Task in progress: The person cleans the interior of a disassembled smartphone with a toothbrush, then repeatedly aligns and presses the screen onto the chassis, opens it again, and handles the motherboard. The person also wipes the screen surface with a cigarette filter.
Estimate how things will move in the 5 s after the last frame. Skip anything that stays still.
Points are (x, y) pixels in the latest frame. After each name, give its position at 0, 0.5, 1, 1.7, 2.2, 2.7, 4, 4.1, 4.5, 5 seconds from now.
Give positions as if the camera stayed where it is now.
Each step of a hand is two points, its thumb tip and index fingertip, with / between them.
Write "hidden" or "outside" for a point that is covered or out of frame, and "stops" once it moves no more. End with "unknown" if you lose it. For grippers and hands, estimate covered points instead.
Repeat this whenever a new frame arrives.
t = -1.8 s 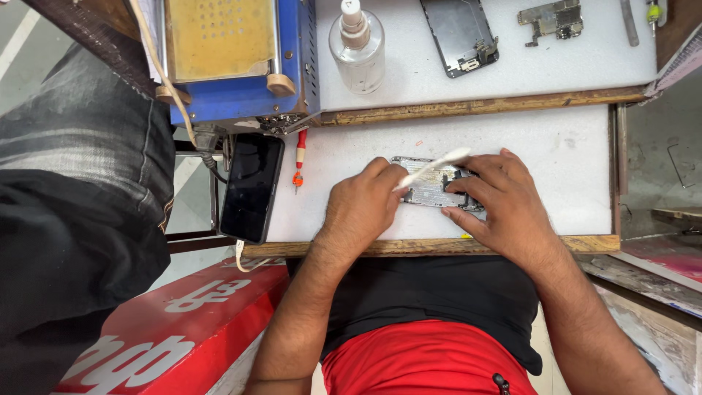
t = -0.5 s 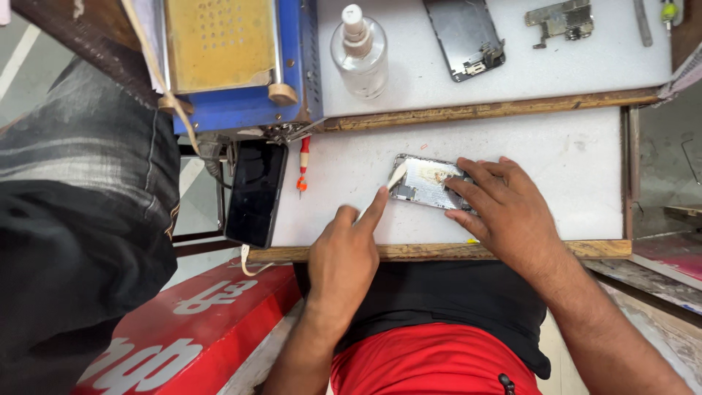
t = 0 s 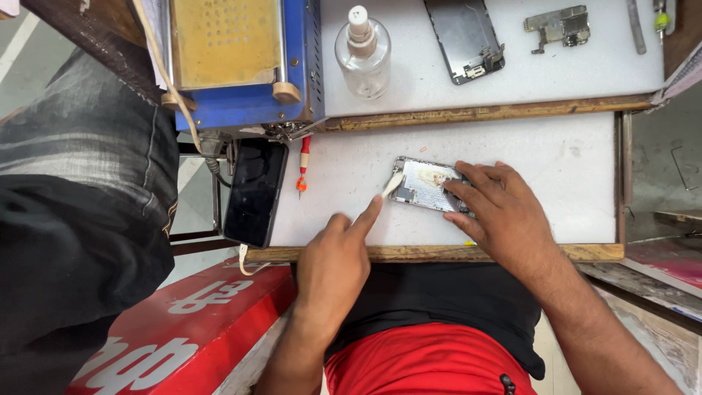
white toothbrush: (371, 208) (377, 210) (438, 58) (455, 15) stops
silver phone chassis: (435, 185) (446, 184) (457, 190) (433, 178) (443, 178) (463, 186) stops
black phone screen with metal backing: (463, 33) (463, 33) (463, 33) (463, 33) (463, 33) (463, 33) outside outside (512, 132) (464, 186)
left hand: (359, 237)/(381, 196) (354, 231)/(374, 190) (442, 106)/(427, 54) (394, 202)/(400, 180) (416, 214)/(413, 179) (423, 207)/(421, 190) (509, 24)/outside (512, 21)/outside (504, 161)/(477, 72) (456, 251)/(447, 213)
right hand: (451, 217)/(453, 181) (459, 216)/(462, 180) (466, 217)/(466, 188) (477, 201)/(475, 164) (468, 210)/(472, 196) (475, 202)/(476, 184) (504, 175)/(499, 158) (507, 173)/(501, 159) (536, 161)/(521, 126) (486, 197)/(475, 158)

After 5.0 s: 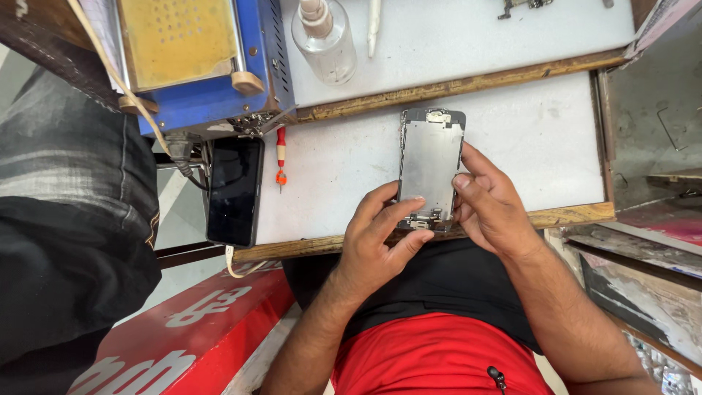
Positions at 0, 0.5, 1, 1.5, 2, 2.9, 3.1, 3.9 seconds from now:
black phone screen with metal backing: (430, 170) (428, 159) (422, 152) (425, 149) (424, 148) (418, 153) (400, 162) (460, 129)
left hand: (433, 236)/(419, 199) (431, 228)/(428, 202) (427, 220)/(428, 203) (422, 217)/(420, 195) (421, 216)/(416, 193) (421, 216)/(380, 163) (414, 205)/(406, 183) (366, 128)/(360, 102)
right hand: (458, 179)/(446, 143) (455, 194)/(448, 137) (448, 205)/(462, 128) (441, 206)/(463, 132) (442, 206)/(464, 135) (443, 205)/(445, 147) (443, 205)/(435, 166) (488, 175)/(474, 161)

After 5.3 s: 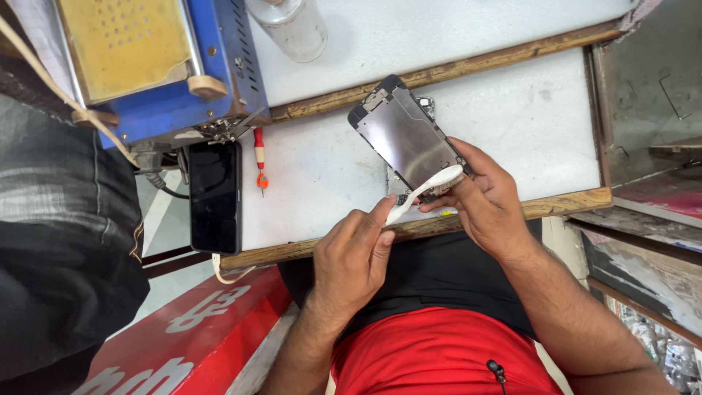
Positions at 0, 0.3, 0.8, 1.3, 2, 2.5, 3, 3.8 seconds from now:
white toothbrush: (401, 207) (388, 205) (388, 202) (384, 212) (390, 202) (393, 198) (393, 203) (401, 198)
black phone screen with metal backing: (409, 138) (411, 133) (408, 134) (409, 132) (414, 124) (416, 124) (414, 131) (426, 121)
left hand: (388, 227)/(389, 196) (383, 219)/(382, 198) (379, 214)/(380, 195) (378, 219)/(377, 204) (384, 210)/(380, 200) (381, 208)/(378, 197) (388, 212)/(385, 206) (394, 207)/(389, 203)
right hand: (455, 171)/(438, 140) (456, 169)/(439, 139) (453, 170)/(438, 139) (456, 170)/(441, 137) (456, 166)/(443, 131) (458, 168)/(447, 132) (454, 171)/(445, 136) (464, 166)/(456, 132)

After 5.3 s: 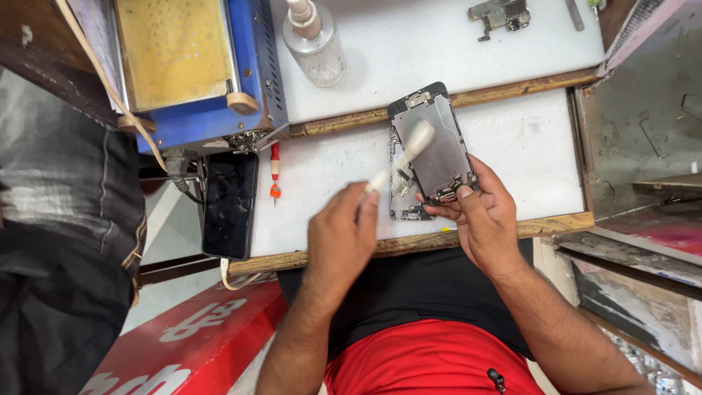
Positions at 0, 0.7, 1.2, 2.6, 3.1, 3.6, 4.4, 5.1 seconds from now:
white toothbrush: (381, 178) (406, 43) stops
silver phone chassis: (408, 176) (408, 176) (408, 176) (408, 176) (408, 176) (397, 182) stops
black phone screen with metal backing: (432, 143) (462, 128) (410, 163) (348, 193) (346, 193) (335, 184) (351, 193) (340, 177)
left hand: (375, 196)/(370, 188) (355, 75)/(275, 40) (389, 169)/(366, 128) (313, 198)/(300, 178) (312, 200)/(299, 179) (311, 201)/(289, 178) (330, 215)/(316, 209) (301, 204)/(333, 170)
right hand: (463, 185)/(456, 153) (480, 176)/(479, 139) (449, 199)/(437, 166) (452, 222)/(445, 201) (450, 215)/(442, 200) (433, 228)/(426, 209) (431, 195)/(421, 147) (434, 179)/(434, 147)

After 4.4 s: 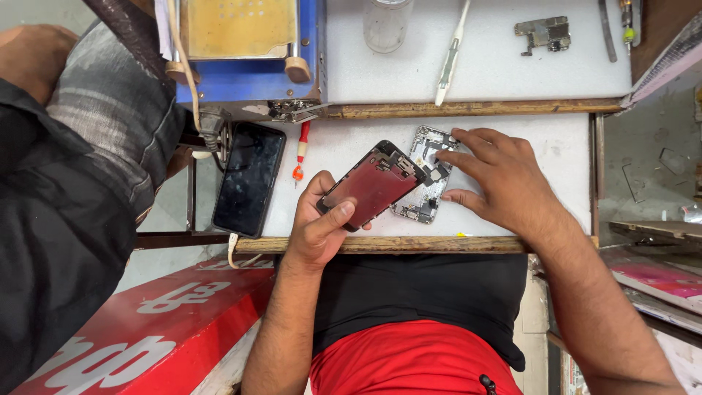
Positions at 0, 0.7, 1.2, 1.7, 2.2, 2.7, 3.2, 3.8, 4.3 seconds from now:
silver phone chassis: (426, 176) (419, 182) (414, 190) (415, 193) (415, 193) (415, 193) (415, 193) (436, 198) (442, 203)
black phone screen with metal backing: (371, 185) (363, 168) (369, 177) (409, 198) (409, 195) (407, 197) (406, 196) (433, 197) (440, 201)
left hand: (348, 204)/(333, 197) (323, 187)/(355, 160) (334, 201)/(358, 174) (403, 235)/(403, 205) (403, 233)/(404, 203) (405, 234)/(405, 201) (402, 231)/(408, 198) (423, 232)/(431, 191) (428, 229)/(453, 203)
right hand: (445, 199)/(443, 152) (450, 184)/(455, 154) (437, 204)/(452, 170) (478, 176)/(468, 160) (471, 185)/(458, 161) (467, 190)/(447, 170) (464, 197)/(442, 174) (468, 197)/(465, 148) (461, 207)/(467, 166)

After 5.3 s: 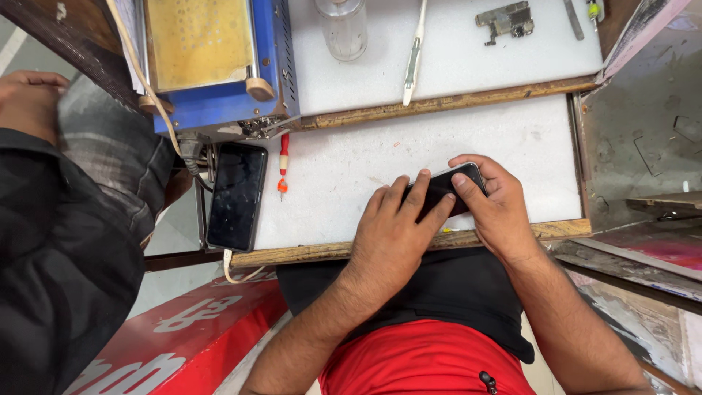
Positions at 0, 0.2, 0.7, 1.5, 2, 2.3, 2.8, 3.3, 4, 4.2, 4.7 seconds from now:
silver phone chassis: (437, 195) (437, 190) (455, 185) (452, 189) (452, 187) (450, 187) (437, 188) (458, 156) (474, 157) (444, 161) (429, 177)
black phone screen with metal backing: (435, 193) (436, 189) (452, 182) (456, 180) (453, 181) (449, 185) (436, 187) (455, 150) (478, 114) (421, 117) (393, 146)
left hand: (427, 220)/(449, 193) (424, 226)/(431, 183) (441, 221)/(431, 160) (436, 212)/(409, 172) (427, 211)/(412, 174) (422, 225)/(419, 176) (421, 230)/(414, 183) (433, 194)/(422, 143) (445, 143)/(424, 117) (347, 137)/(369, 126) (336, 162)/(364, 157)
right hand: (457, 178)/(450, 165) (466, 167)/(461, 151) (472, 155)/(458, 149) (476, 153)/(460, 150) (476, 154)/(461, 151) (475, 153)/(461, 149) (474, 161)/(461, 138) (494, 172)/(492, 93) (513, 167)/(516, 80) (475, 171)/(482, 106) (470, 173)/(468, 149)

